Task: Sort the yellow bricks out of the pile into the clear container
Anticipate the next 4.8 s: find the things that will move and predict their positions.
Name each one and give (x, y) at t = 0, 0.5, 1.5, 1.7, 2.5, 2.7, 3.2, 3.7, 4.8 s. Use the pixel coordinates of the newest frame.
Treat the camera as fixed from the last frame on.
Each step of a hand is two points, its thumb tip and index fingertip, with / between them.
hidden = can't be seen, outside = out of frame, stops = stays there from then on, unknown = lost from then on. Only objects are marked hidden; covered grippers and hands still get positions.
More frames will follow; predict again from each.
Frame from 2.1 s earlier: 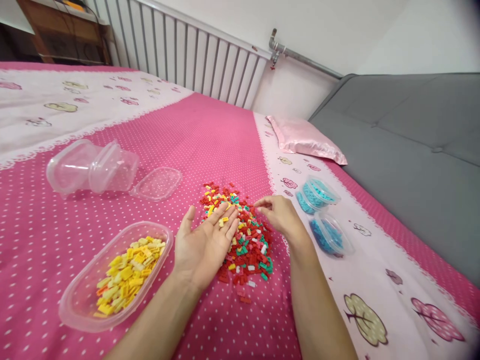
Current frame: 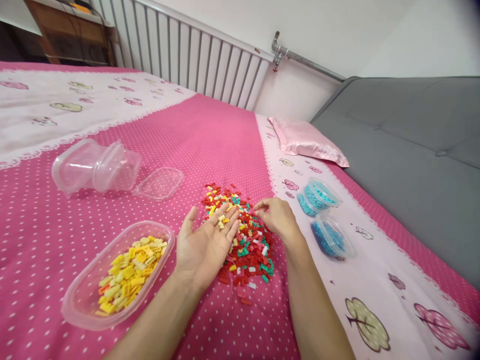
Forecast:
right hand: (257, 212)/(253, 211) (255, 220)/(249, 219) (239, 205)/(235, 200) (245, 200)/(241, 193) (251, 207)/(249, 208) (241, 203)/(240, 201) (246, 208)/(236, 206) (246, 213)/(240, 210) (250, 224)/(246, 221)

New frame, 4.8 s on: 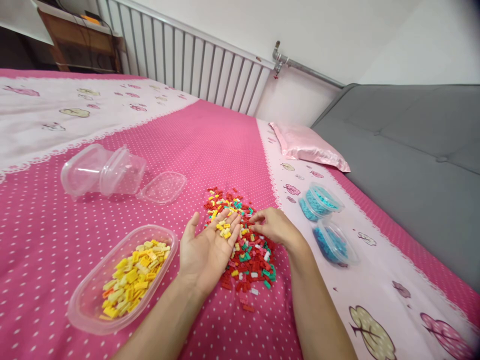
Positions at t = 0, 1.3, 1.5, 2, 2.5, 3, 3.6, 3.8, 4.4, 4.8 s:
handful of yellow bricks: (224, 229) (224, 229) (224, 229) (224, 229) (216, 228) (219, 229) (215, 237) (187, 232) (106, 220) hidden
left hand: (203, 213)/(226, 209) (203, 213)/(227, 209) (204, 213)/(227, 210) (204, 215)/(226, 209) (198, 215)/(217, 208) (201, 215)/(220, 207) (216, 219)/(222, 218) (192, 206)/(198, 212) (114, 197)/(114, 196) (131, 251)/(153, 243)
right hand: (252, 229)/(248, 225) (244, 207)/(241, 205) (245, 205)/(241, 197) (248, 219)/(243, 217) (244, 229)/(238, 227) (238, 213)/(234, 209) (246, 203)/(243, 200) (245, 208)/(241, 205) (269, 286)/(277, 262) (292, 306)/(293, 286)

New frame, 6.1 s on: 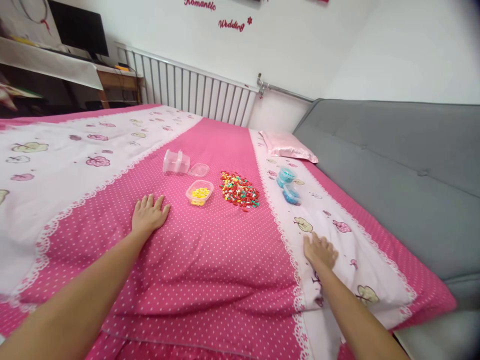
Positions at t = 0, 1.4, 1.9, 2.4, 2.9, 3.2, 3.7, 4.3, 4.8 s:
left hand: (169, 206)/(161, 196) (166, 213)/(157, 202) (163, 211)/(156, 206) (264, 231)/(262, 223) (263, 236)/(263, 226) (259, 238)/(262, 228) stops
right hand: (307, 236)/(315, 233) (325, 251)/(329, 245) (312, 227)/(319, 222) (251, 179)/(248, 175) (252, 199)/(251, 197) (262, 200)/(260, 198) (251, 192)/(249, 190) (248, 192)/(247, 193) (246, 192)/(247, 194)

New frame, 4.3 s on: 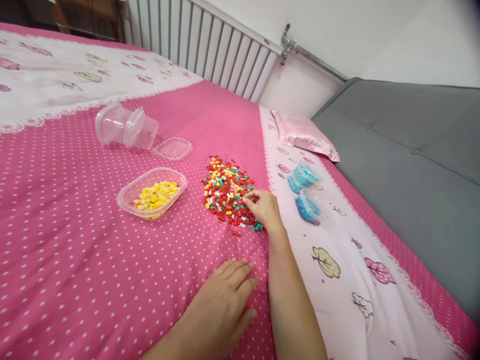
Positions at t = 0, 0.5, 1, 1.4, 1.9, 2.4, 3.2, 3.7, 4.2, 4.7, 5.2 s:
left hand: (251, 309)/(262, 283) (252, 308)/(262, 283) (250, 305)/(262, 282) (255, 290)/(261, 277) (209, 239)/(225, 237) (200, 233)/(217, 226) (194, 230)/(216, 225) stops
right hand: (245, 199)/(243, 200) (242, 198)/(243, 200) (277, 187)/(277, 190) (262, 186)/(265, 189) (246, 201)/(245, 198) (249, 198)/(249, 199) (214, 222)/(200, 229) (228, 217)/(228, 213) (235, 209)/(235, 208) (257, 198)/(251, 193) (252, 205)/(250, 201)

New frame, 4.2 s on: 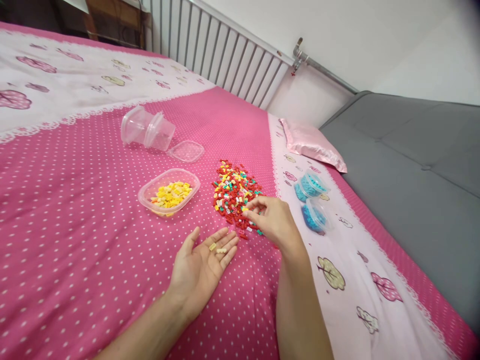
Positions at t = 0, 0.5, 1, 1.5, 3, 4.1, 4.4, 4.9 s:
right hand: (245, 212)/(245, 211) (267, 202)/(261, 197) (260, 209)/(258, 205) (258, 207)/(257, 207) (251, 210)/(249, 205) (262, 204)/(257, 197) (260, 202)/(257, 199) (260, 200)/(258, 199)

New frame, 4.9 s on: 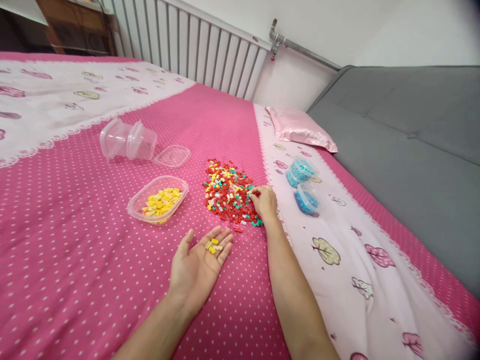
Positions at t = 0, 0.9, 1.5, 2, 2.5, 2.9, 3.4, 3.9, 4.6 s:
right hand: (251, 195)/(249, 194) (257, 188)/(257, 184) (254, 191)/(256, 188) (251, 194)/(252, 193) (257, 184)/(262, 183) (265, 182)/(269, 182) (246, 194)/(246, 193) (250, 191)/(249, 191) (244, 190)/(248, 191)

